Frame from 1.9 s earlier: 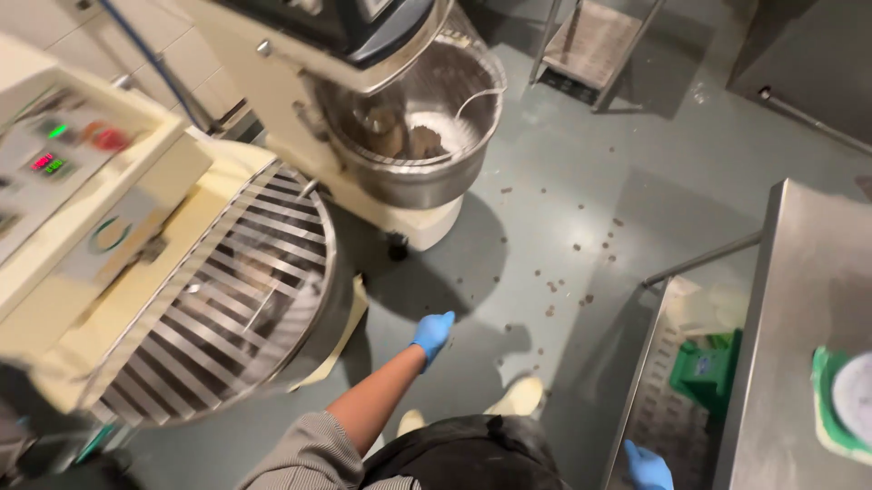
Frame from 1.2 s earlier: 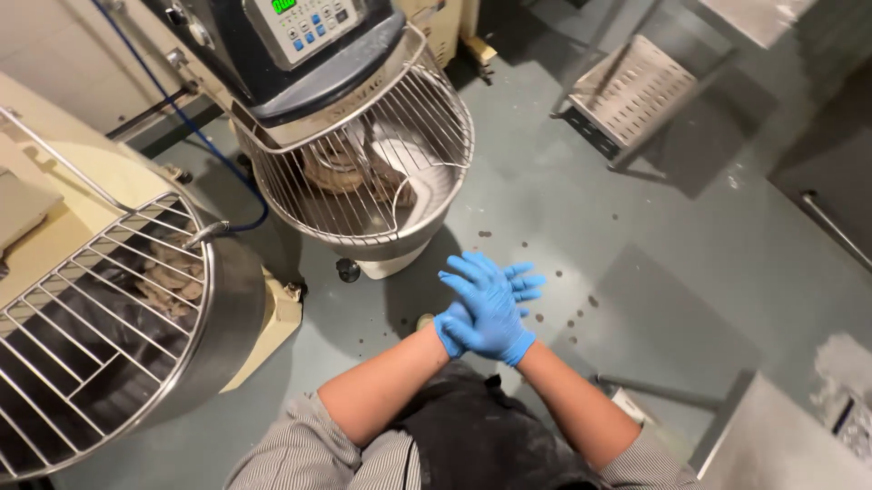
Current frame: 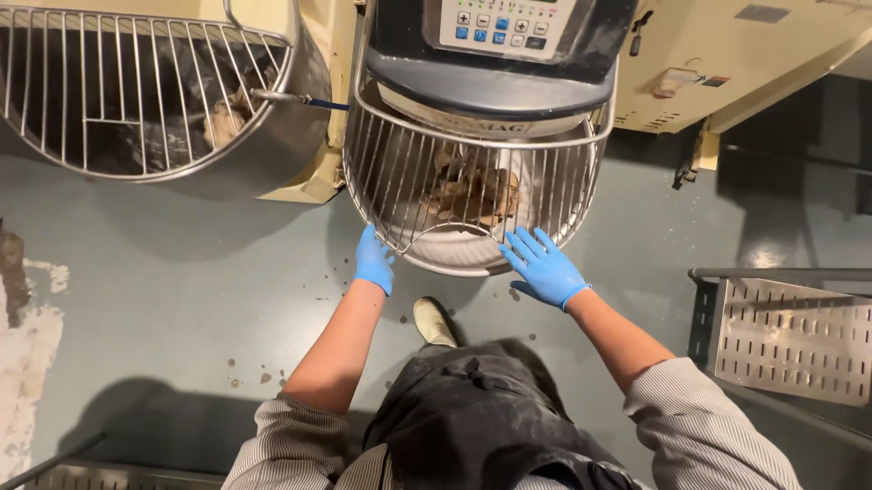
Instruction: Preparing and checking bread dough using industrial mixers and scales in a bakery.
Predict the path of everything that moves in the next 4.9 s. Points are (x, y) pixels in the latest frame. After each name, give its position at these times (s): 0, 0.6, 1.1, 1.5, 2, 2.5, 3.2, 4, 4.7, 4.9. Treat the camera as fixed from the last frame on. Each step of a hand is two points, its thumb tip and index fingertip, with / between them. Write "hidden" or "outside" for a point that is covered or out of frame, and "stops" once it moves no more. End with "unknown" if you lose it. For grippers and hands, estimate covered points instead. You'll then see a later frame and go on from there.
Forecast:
left hand: (372, 221)/(374, 227) (379, 218)/(377, 225) (382, 220)/(371, 214) (412, 228)/(375, 205) stops
right hand: (513, 279)/(504, 245) (528, 254)/(514, 230) (516, 268)/(540, 221) (519, 244)/(558, 208) stops

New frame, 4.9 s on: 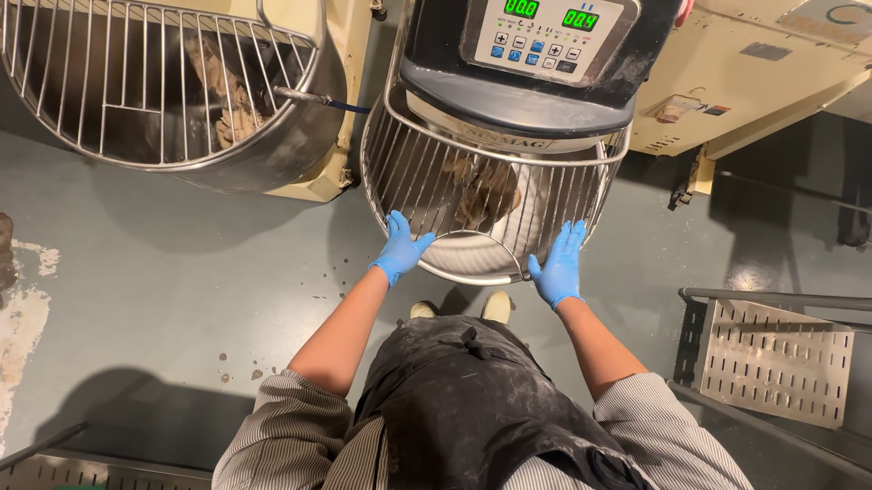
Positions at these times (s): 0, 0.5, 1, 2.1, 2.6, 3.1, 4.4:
left hand: (431, 232)/(395, 212) (431, 233)/(395, 213) (432, 233)/(395, 211) (426, 235)/(395, 215) (357, 260)/(361, 261) (352, 297)/(367, 292) (348, 347)/(361, 342)
right hand: (532, 257)/(569, 223) (532, 257)/(569, 223) (533, 257)/(569, 223) (533, 257)/(569, 224) (529, 266)/(550, 230) (543, 274)/(523, 259) (551, 256)/(527, 238)

